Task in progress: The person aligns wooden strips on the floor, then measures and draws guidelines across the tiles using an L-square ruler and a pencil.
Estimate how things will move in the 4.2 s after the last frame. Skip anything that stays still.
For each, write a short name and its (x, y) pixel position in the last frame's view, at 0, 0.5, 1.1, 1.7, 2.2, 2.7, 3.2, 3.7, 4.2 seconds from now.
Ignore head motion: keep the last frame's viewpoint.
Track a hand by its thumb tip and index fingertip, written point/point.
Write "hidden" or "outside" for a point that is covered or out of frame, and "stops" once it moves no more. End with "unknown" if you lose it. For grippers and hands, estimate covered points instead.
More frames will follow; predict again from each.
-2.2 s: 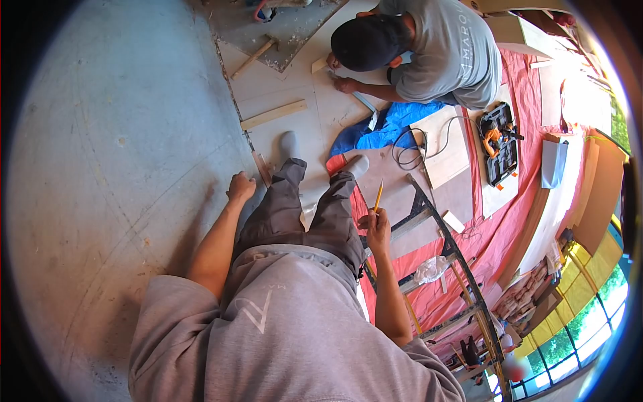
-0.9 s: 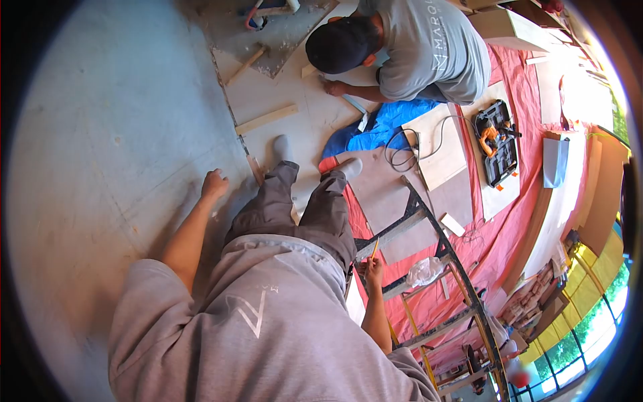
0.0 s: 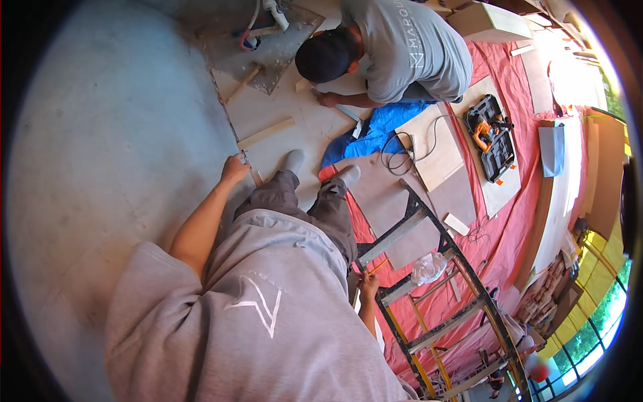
yellow pencil: (376, 268) (378, 252) (379, 251) (376, 258) (377, 252) stops
left hand: (248, 163)/(241, 156) (224, 174)/(219, 171) (227, 172)/(221, 169) (232, 176)/(226, 172) (231, 181)/(225, 178) stops
right hand: (365, 270)/(364, 272) (366, 253)/(367, 255) (365, 256)/(366, 257) (362, 262)/(363, 263) (364, 257)/(365, 257) stops

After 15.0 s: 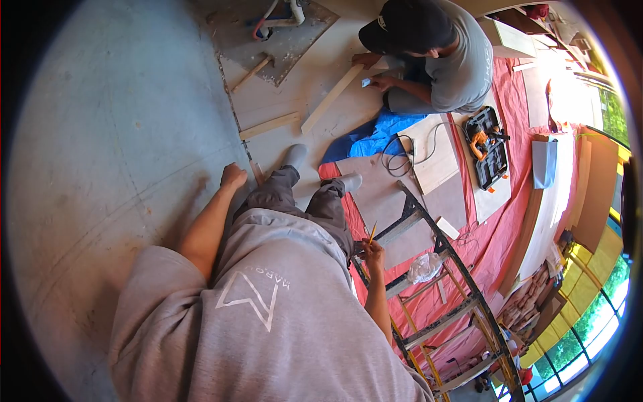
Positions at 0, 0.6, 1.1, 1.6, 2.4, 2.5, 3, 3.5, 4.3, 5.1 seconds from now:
yellow pencil: (373, 234) (374, 234) (373, 233) (384, 227) (311, 174) (304, 169) (237, 139) (240, 114) (228, 146) (229, 147)
left hand: (243, 172)/(237, 170) (244, 172)/(238, 169) (245, 173)/(240, 171) (248, 178)/(241, 177) (314, 174)/(317, 177) (306, 167)/(310, 172) (241, 141)/(247, 145) (243, 115)/(241, 118) (233, 147)/(229, 148) (236, 149)/(230, 148)
right hand: (364, 242)/(362, 239) (368, 242)/(365, 239) (366, 242)/(364, 239) (377, 236)/(375, 234) (314, 188)/(316, 191) (302, 185)/(305, 186) (314, 157)/(316, 153) (331, 159)/(332, 158) (310, 136)/(308, 124) (306, 137)/(305, 125)

